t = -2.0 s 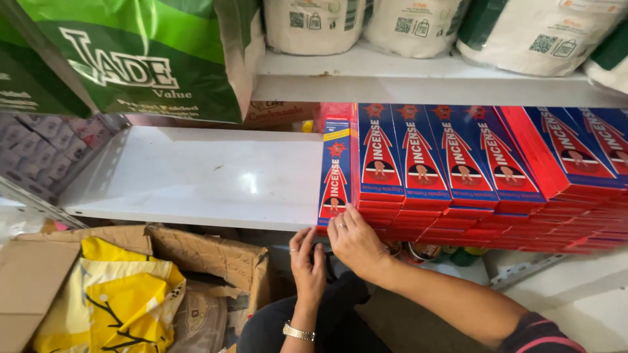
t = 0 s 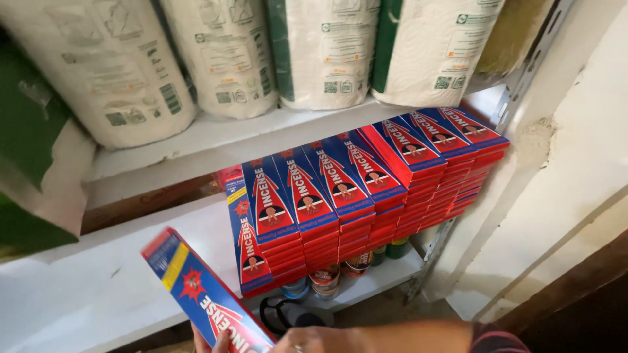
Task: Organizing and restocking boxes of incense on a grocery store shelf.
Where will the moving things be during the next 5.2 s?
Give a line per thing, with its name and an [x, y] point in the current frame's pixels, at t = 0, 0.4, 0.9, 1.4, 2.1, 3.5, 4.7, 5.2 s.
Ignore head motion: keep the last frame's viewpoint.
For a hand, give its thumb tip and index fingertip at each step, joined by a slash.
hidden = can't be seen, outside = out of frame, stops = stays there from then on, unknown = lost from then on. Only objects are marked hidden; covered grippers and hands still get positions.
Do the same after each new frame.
red and blue incense box: [208, 299] [309, 234] [354, 170] [352, 171] [358, 170] [360, 172] [361, 169] [367, 170]
right hand: outside [356, 312]/[348, 304] [414, 201]/[414, 181] [424, 195]/[394, 182] [424, 193]/[396, 185] [415, 195]/[399, 187] [407, 196]/[395, 176] [413, 202]/[396, 177]

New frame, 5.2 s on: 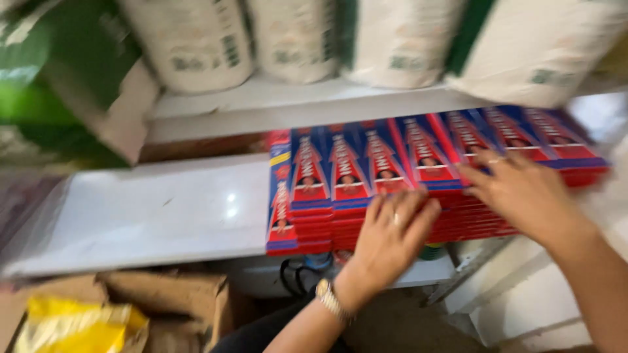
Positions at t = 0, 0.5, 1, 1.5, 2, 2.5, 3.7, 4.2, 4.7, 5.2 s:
red and blue incense box: [282, 201] [282, 201] [276, 201] [267, 216] [278, 211] [412, 161] [433, 151] [437, 146] stops
red and blue incense box: hidden hidden hidden hidden hidden [290, 240] [290, 240] [290, 240] [290, 240] [291, 210]
left hand: [415, 231]/[431, 205] [264, 267]/[256, 257] [271, 270]/[264, 249] [248, 269]/[257, 255] [283, 273]/[262, 241] [392, 183]/[383, 162] [428, 198]/[429, 170] [437, 197]/[439, 164] [307, 276]/[310, 273] [278, 257]/[273, 256]
right hand: [473, 197]/[460, 165] [332, 294]/[311, 277] [281, 261]/[280, 246] [263, 282]/[258, 268] [317, 300]/[307, 291] [412, 221]/[411, 204] [485, 197]/[482, 176] [486, 196]/[490, 174] [496, 180]/[499, 164] [347, 295]/[334, 285]

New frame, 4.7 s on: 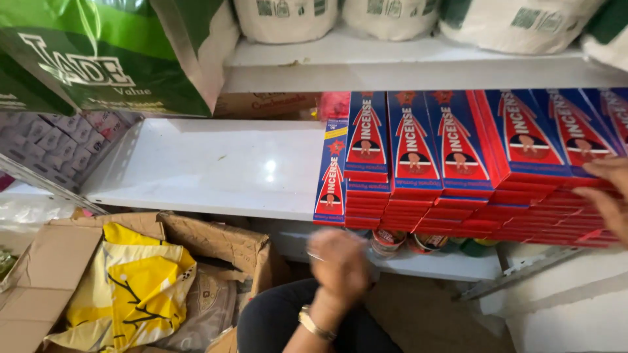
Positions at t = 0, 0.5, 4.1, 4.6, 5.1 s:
red and blue incense box: [332, 176] [338, 180] outside outside outside
left hand: [355, 245]/[360, 243] [319, 223]/[313, 222] unknown
right hand: [582, 185]/[592, 167] [393, 272]/[382, 259] outside outside outside

